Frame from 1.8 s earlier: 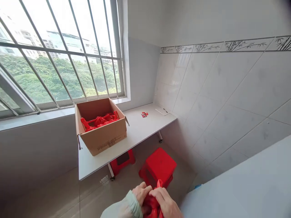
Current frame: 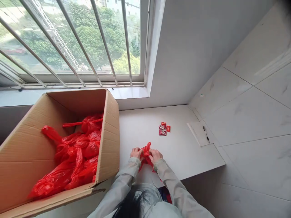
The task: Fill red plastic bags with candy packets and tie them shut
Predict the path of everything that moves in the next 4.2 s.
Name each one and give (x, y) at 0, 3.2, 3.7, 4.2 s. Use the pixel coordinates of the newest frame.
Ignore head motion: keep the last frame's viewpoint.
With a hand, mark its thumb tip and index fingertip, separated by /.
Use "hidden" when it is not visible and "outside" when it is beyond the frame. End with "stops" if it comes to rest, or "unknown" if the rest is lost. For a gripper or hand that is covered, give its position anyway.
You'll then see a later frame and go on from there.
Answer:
small red plastic bag: (146, 156) (152, 142) stops
plump red plastic bag: hidden (87, 163) (108, 161) (140, 162)
left hand: (145, 153)/(144, 151) (22, 179)/(48, 164) unknown
right hand: (147, 155)/(148, 152) (113, 167)/(113, 157) (115, 174)/(125, 140) (162, 149)/(164, 142)

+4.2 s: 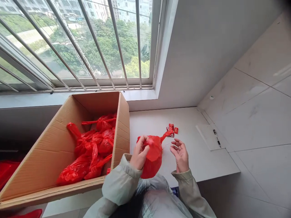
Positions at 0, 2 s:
small red plastic bag: (165, 136) (150, 144)
plump red plastic bag: (150, 156) (138, 127)
left hand: (150, 140)/(149, 143) (145, 141)/(143, 140)
right hand: (171, 146)/(173, 140) (159, 140)/(159, 138)

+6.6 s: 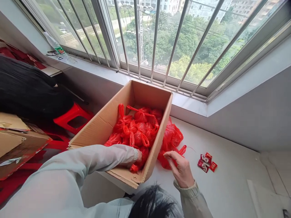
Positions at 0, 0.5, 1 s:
right hand: (169, 157)/(164, 158) (172, 162)/(166, 145) (209, 176)/(198, 160)

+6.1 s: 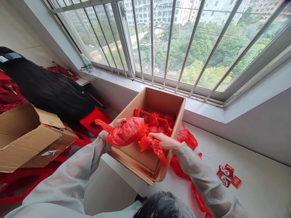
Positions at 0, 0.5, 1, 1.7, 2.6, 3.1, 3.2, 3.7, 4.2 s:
red plastic bag with twisted handles: hidden hidden (141, 154) (142, 152) (146, 153) (148, 140) (150, 143) (152, 150) (205, 159)
small knotted red plastic bag: (151, 145) (154, 167) (157, 165) hidden (208, 154) (208, 154) (208, 154) (208, 154) hidden
right hand: (150, 144)/(148, 144) (150, 163)/(150, 159) (149, 156)/(150, 156) unknown

